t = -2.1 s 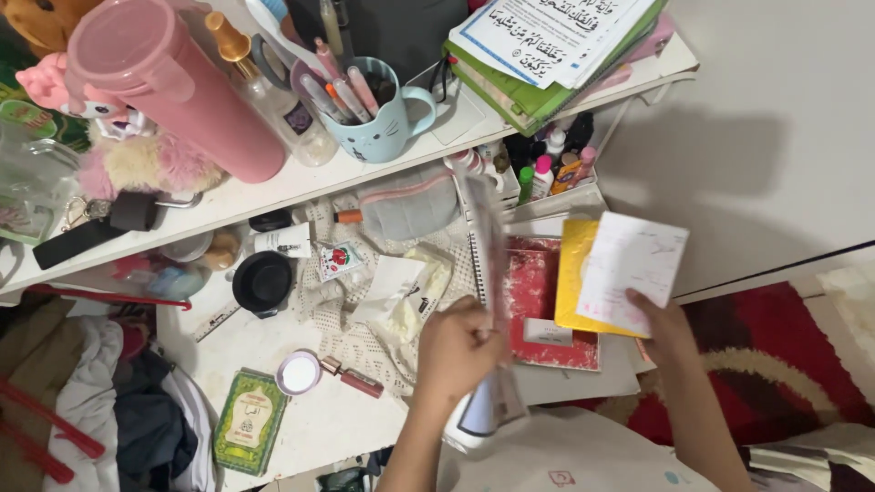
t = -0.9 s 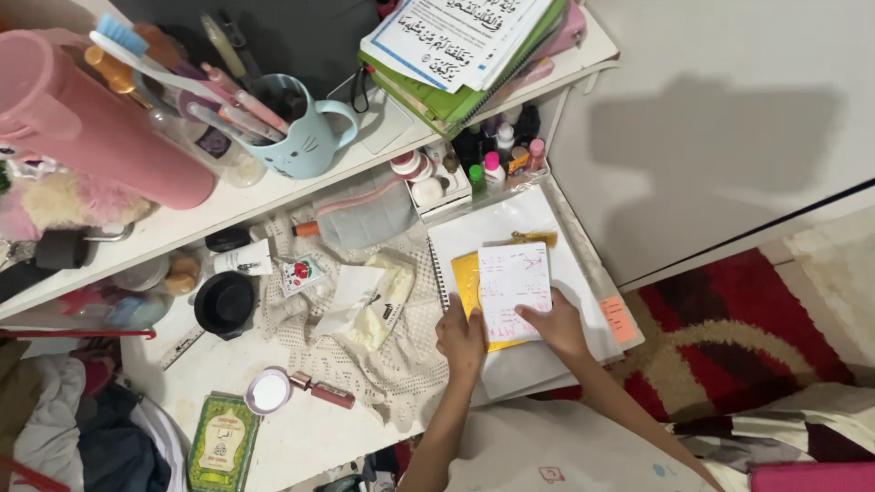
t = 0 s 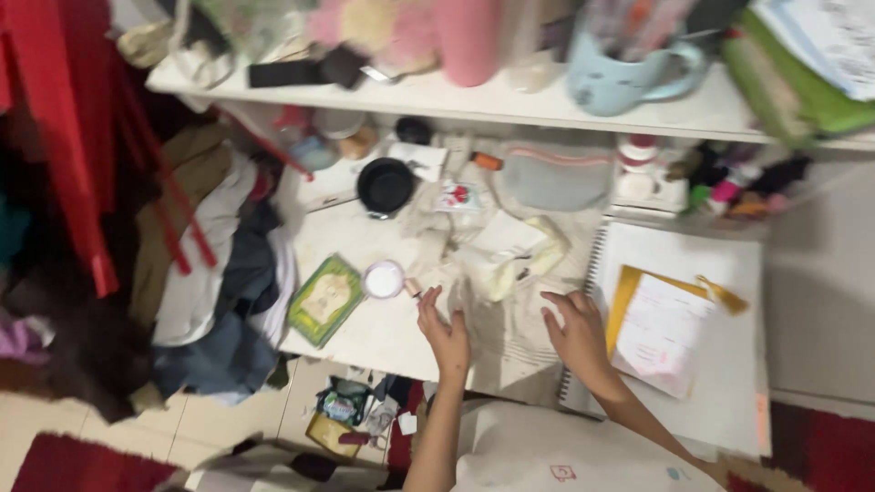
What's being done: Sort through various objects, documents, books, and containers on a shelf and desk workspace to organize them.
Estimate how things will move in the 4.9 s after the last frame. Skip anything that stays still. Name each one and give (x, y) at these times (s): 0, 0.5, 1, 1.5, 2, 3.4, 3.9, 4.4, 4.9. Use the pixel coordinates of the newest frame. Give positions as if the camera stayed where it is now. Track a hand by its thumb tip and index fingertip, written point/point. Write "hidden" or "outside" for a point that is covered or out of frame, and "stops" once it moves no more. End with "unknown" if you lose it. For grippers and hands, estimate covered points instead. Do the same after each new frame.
round lilac compact: (384, 280) (384, 280) (402, 260) (447, 293) stops
black plastic bowl: (386, 186) (386, 186) (386, 186) (378, 189) (380, 222) (383, 268) stops
round black compact: (413, 131) (413, 131) (413, 131) (413, 131) hidden (408, 218) (499, 303) (512, 299) (513, 299)
white cosmetic tube: (418, 160) (418, 160) (418, 160) (418, 160) (418, 160) (389, 240) (470, 320) (502, 331) (502, 331)
cream lace cloth: (492, 301) (492, 301) (492, 301) (492, 301) (422, 233) (430, 195) stops
left hand: (458, 312)/(439, 288) (336, 288)/(331, 273) (326, 287)/(321, 268) (368, 247)/(362, 219) (379, 253)/(373, 245) (350, 240)/(353, 239) (395, 256)/(399, 254) (437, 212)/(429, 210) (437, 215)/(433, 208)
right hand: (543, 312)/(543, 295) (395, 310)/(399, 292) (388, 271)/(394, 260) (444, 290)/(461, 279) (425, 232)/(433, 221) (400, 253)/(390, 229) (488, 338)/(479, 314) (498, 342)/(504, 306) (515, 322)/(514, 288)

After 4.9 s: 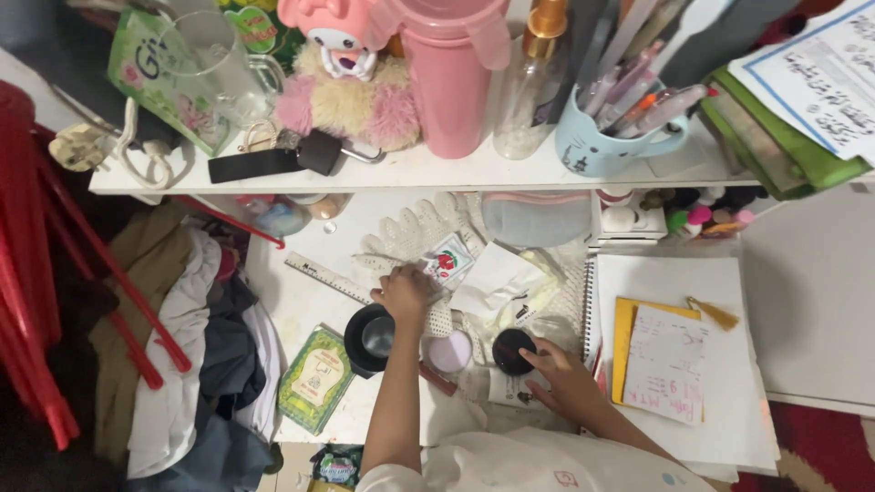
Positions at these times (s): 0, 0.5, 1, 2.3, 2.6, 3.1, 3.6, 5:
small sachet with red print: (447, 260) (455, 283) (467, 324) (572, 353) (602, 331) (688, 294) (746, 235) (722, 244)
left hand: (422, 277)/(417, 269) (436, 303)/(435, 304) (451, 329)/(451, 329) (478, 343)/(473, 348) (499, 331)/(504, 335) (548, 323)/(562, 327) (702, 295)/(684, 264) (706, 279)/(693, 244)
right hand: (527, 384)/(521, 349) (514, 362)/(507, 334) (513, 324)/(512, 290) (593, 360)/(589, 350) (627, 342)/(625, 333) (722, 299)/(716, 285) (777, 240)/(775, 231) (755, 237)/(755, 225)

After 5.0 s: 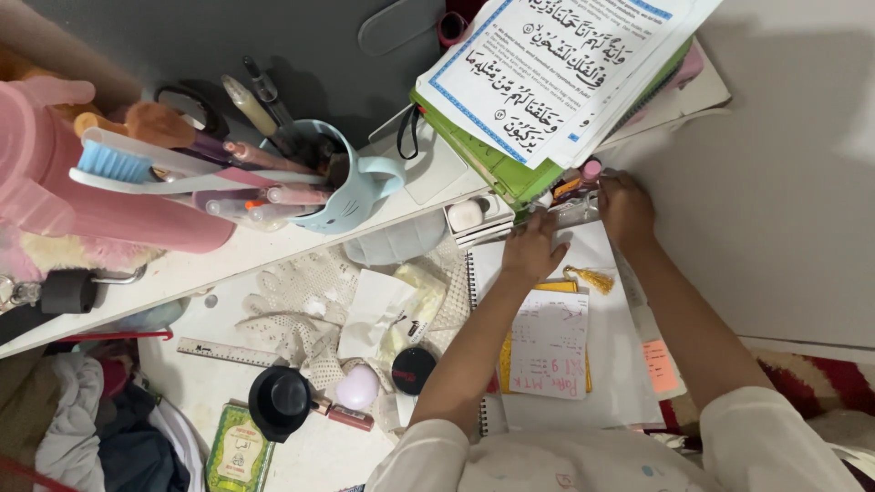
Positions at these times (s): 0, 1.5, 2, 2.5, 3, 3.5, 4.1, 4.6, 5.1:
white tissue: (376, 313) (376, 313) (376, 313) (376, 284) (367, 326) (353, 346) (336, 361) (352, 349) (361, 288)
cream lace cloth: (298, 312) (281, 329) (301, 326) (301, 322) (198, 330) (198, 330) (198, 330) (198, 330) (259, 332)
left hand: (567, 245)/(551, 210) (253, 346)/(240, 335) (278, 333)/(275, 337) (267, 324)/(266, 320) (278, 335)/(294, 307) (292, 349)/(299, 338) (255, 371)/(277, 355) (313, 362)/(324, 360) (259, 311)/(236, 323)
right hand: (601, 189)/(599, 176) (324, 326)/(320, 317) (339, 343)/(341, 331) (352, 272)/(357, 267) (373, 293)/(368, 287) (368, 341)/(364, 338) (339, 343)/(337, 339) (352, 330)/(329, 330) (332, 280)/(337, 267)

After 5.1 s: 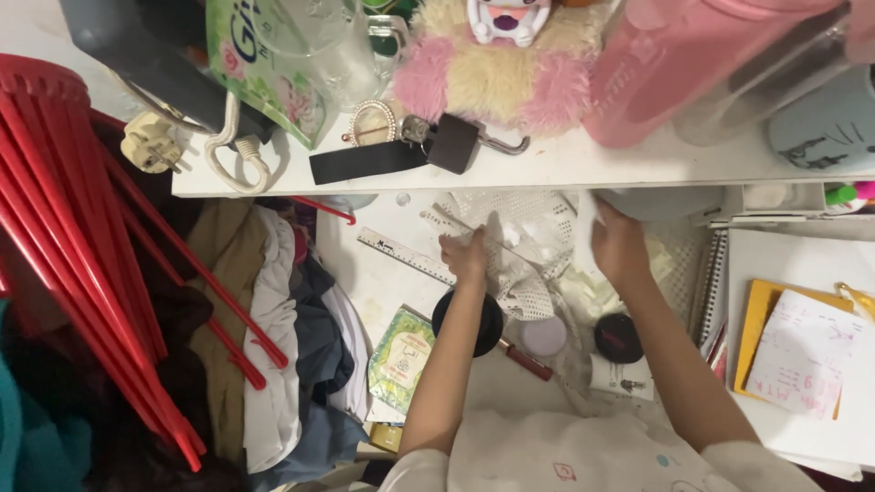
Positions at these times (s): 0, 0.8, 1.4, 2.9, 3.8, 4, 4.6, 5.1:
white tissue: (588, 235) (551, 214) (560, 207) (553, 222) (565, 211) (572, 211) (577, 226) (580, 269)
cream lace cloth: (517, 249) (528, 262) (535, 258) (491, 244) (522, 250) (523, 247) (490, 242) (477, 214)
left hand: (481, 225)/(438, 230) (507, 205)/(525, 205) (526, 202)/(535, 203) (458, 198)/(484, 206) (510, 205)/(530, 201) (503, 208)/(522, 203) (453, 202)/(479, 195) (515, 258)/(510, 249)
right hand: (592, 218)/(593, 205) (548, 214)/(531, 221) (558, 211)/(530, 215) (576, 211)/(543, 209) (567, 211)/(536, 205) (581, 209)/(550, 198) (621, 200)/(587, 187) (606, 262)/(576, 245)

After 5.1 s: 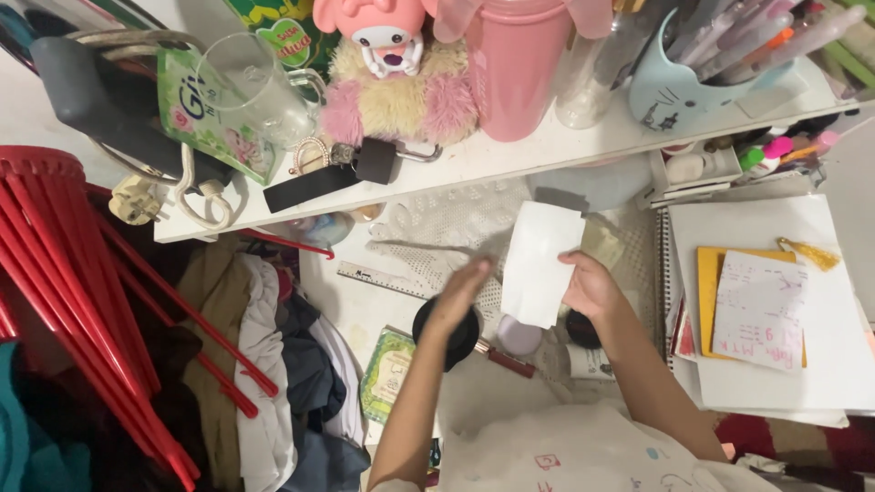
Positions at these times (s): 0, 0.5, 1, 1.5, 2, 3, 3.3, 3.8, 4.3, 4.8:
white tissue: (541, 262) (558, 312) (655, 303) (735, 264) (787, 225) (795, 169) (781, 182) (776, 189) (795, 190) (781, 202)
left hand: (486, 264)/(484, 259) (533, 289)/(544, 292) (638, 286)/(640, 280) (697, 255)/(714, 253) (756, 212)/(780, 212) (772, 207)/(746, 182) (765, 203)/(746, 195) (791, 183)/(761, 174) (807, 184)/(790, 174) (772, 205)/(773, 198)
right hand: (565, 253)/(537, 243) (589, 302)/(570, 287) (702, 298)/(684, 265) (778, 256)/(756, 254) (790, 220)/(778, 216) (809, 163)/(797, 154) (794, 174)/(778, 172) (779, 190)/(778, 185) (786, 199)/(781, 193) (793, 207)/(782, 195)

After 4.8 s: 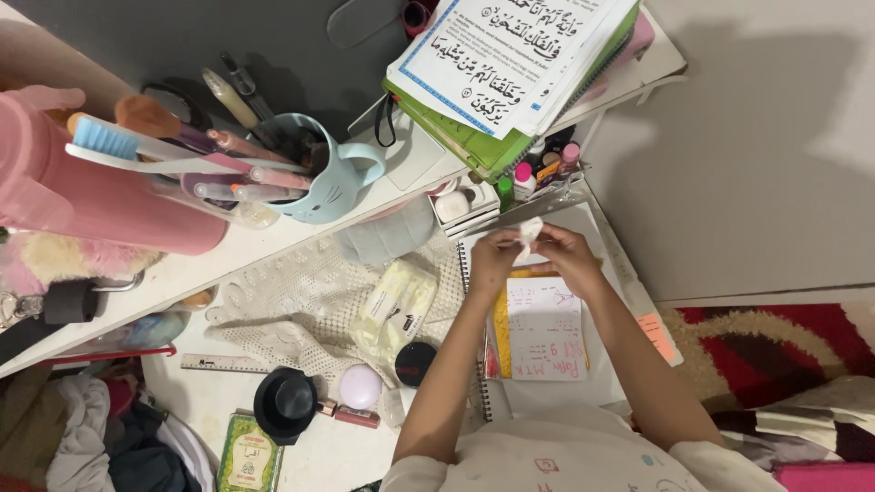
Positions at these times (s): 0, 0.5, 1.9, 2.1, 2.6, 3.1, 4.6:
small white rounded case: (451, 205) (451, 205) (451, 205) (451, 205) (461, 210) (504, 203) hidden
left hand: (522, 243)/(523, 235) (515, 237)/(522, 232) (485, 249)/(495, 243) (467, 253)/(480, 249) (451, 265)/(443, 257) (469, 227)/(473, 233) (420, 281)/(430, 287)
right hand: (535, 243)/(528, 232) (536, 241)/(531, 233) (517, 222)/(514, 220) (517, 227)/(508, 219) (449, 224)/(458, 201) (496, 212)/(506, 207) (459, 284)/(465, 292)

